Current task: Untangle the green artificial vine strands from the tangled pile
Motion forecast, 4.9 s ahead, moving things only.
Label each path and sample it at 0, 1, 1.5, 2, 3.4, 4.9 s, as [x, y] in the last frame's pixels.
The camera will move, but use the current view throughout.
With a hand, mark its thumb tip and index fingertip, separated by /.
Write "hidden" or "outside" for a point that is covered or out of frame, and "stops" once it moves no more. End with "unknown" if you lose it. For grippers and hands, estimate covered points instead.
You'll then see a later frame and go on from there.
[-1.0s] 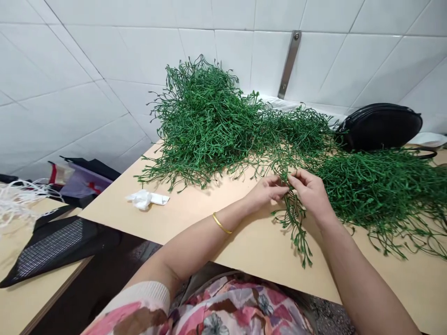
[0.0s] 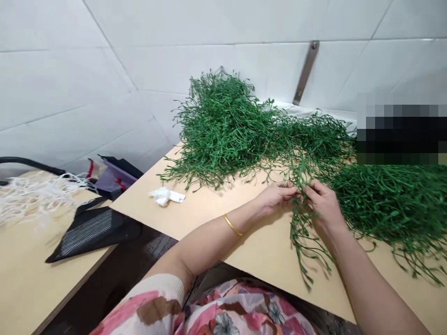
tangled bunch of green vine strands: [303, 223] [282, 212] [277, 163] hidden hidden hidden
green vine sprig: hidden hidden [301, 198] [300, 192] [301, 216] [284, 204]
left hand: [302, 190]/[294, 190] [275, 169]/[273, 171] [267, 131]/[267, 132] [285, 179]/[281, 189] [286, 199]/[284, 195] [270, 191]/[269, 197]
right hand: [302, 187]/[306, 193] [290, 197]/[289, 189] [298, 201]/[290, 193] [301, 191]/[300, 179] [297, 191]/[296, 187] [307, 187]/[304, 184]

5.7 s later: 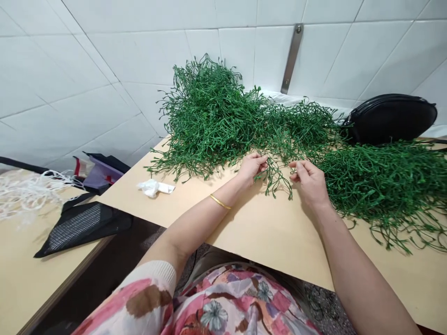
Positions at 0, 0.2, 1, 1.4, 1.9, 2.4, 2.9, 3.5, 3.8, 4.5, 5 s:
green vine sprig: [277, 177] [272, 174] [284, 171] [279, 172] [280, 173] [279, 180] [289, 174] [271, 174] [280, 179] [275, 182] [274, 185]
left hand: [270, 156]/[262, 160] [266, 154]/[262, 158] [272, 164]/[269, 170] [269, 160]/[268, 154] [254, 140]/[258, 139] [272, 172]/[273, 176] [291, 186]/[291, 193] [268, 167]/[263, 169] [276, 169]/[273, 171] [276, 178]/[269, 175] [277, 180]/[273, 176]
right hand: [295, 164]/[290, 167] [279, 178]/[277, 176] [299, 173]/[297, 165] [291, 175]/[292, 167] [291, 176]/[286, 169] [288, 179]/[284, 176] [299, 166]/[298, 165] [280, 182]/[278, 179] [281, 180]/[280, 185] [292, 175]/[289, 175] [280, 180]/[274, 183]

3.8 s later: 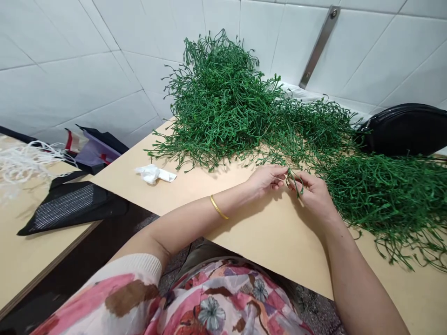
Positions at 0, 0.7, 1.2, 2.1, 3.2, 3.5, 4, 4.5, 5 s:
green vine sprig: [292, 181] [285, 183] [284, 187] [278, 189] [287, 186] [288, 187] [292, 185] [291, 185] [285, 188]
left hand: [289, 169]/[285, 172] [287, 179]/[280, 175] [289, 182]/[285, 177] [274, 163]/[272, 163] [288, 191]/[288, 192] [291, 181]/[289, 183] [291, 180]/[289, 179] [292, 183]/[293, 177] [290, 179]/[292, 174]
right hand: [292, 183]/[290, 187] [304, 178]/[299, 178] [291, 182]/[284, 184] [283, 195]/[283, 200] [290, 178]/[291, 180] [292, 178]/[294, 180] [305, 171]/[300, 180] [297, 178]/[300, 185] [292, 180]/[289, 184]

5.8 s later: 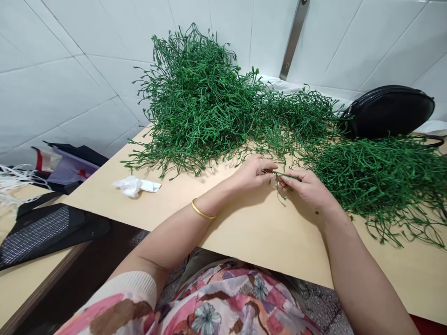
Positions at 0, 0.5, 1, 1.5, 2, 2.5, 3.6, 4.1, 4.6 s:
left hand: [275, 176]/[279, 175] [270, 175]/[268, 180] [274, 180]/[271, 184] [271, 179]/[273, 184] [270, 180]/[269, 184] [272, 177]/[274, 181] [273, 181]/[267, 186] [270, 174]/[268, 180] [272, 175]/[271, 183]
right hand: [280, 179]/[281, 188] [294, 168]/[288, 162] [280, 180]/[273, 180] [282, 175]/[276, 175] [280, 180]/[273, 178] [282, 177]/[276, 177] [280, 181]/[280, 188] [402, 142]/[416, 129] [276, 174]/[269, 173]

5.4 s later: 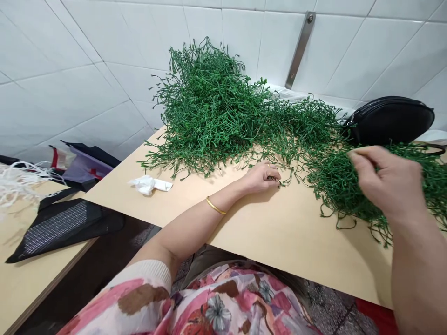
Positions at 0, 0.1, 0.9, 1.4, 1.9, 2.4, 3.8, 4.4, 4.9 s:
green vine sprig: hidden hidden [271, 172] [275, 179] [276, 175] [281, 179] [284, 184] [285, 180] [283, 181]
left hand: [279, 184]/[278, 186] [284, 181]/[284, 183] [267, 160]/[267, 163] [269, 178]/[272, 172] [260, 165]/[268, 154] [276, 175]/[276, 180] [284, 184]/[281, 186] [279, 171]/[279, 176] [285, 185]/[280, 187]
right hand: [353, 160]/[344, 158] [377, 157]/[385, 150] [279, 181]/[275, 185] [288, 184]/[281, 182] [291, 183]/[284, 181] [293, 179]/[288, 180] [289, 179]/[286, 179] [292, 175]/[296, 181] [285, 177]/[287, 178]

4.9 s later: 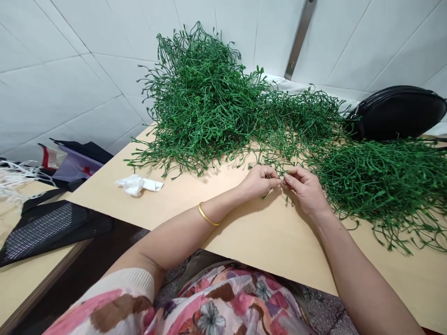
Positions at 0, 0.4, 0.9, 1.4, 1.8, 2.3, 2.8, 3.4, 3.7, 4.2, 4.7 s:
green vine sprig: [281, 180] [280, 177] [279, 173] [283, 174] [282, 176] [274, 173] [285, 182] [278, 183] [277, 186] [278, 180] [287, 173]
left hand: [284, 184]/[278, 186] [277, 177]/[274, 173] [282, 178]/[277, 160] [287, 185]/[280, 163] [280, 165]/[272, 149] [271, 163]/[267, 160] [280, 177]/[280, 180] [268, 179]/[268, 183] [267, 176]/[269, 182] [276, 172]/[275, 177] [275, 179]/[275, 181]
right hand: [283, 176]/[286, 177] [284, 177]/[287, 178] [282, 174]/[284, 180] [294, 166]/[296, 170] [285, 172]/[287, 178] [281, 174]/[280, 172] [279, 180]/[277, 180] [285, 177]/[281, 179] [280, 183]/[273, 181] [280, 178]/[280, 177] [286, 175]/[285, 169]

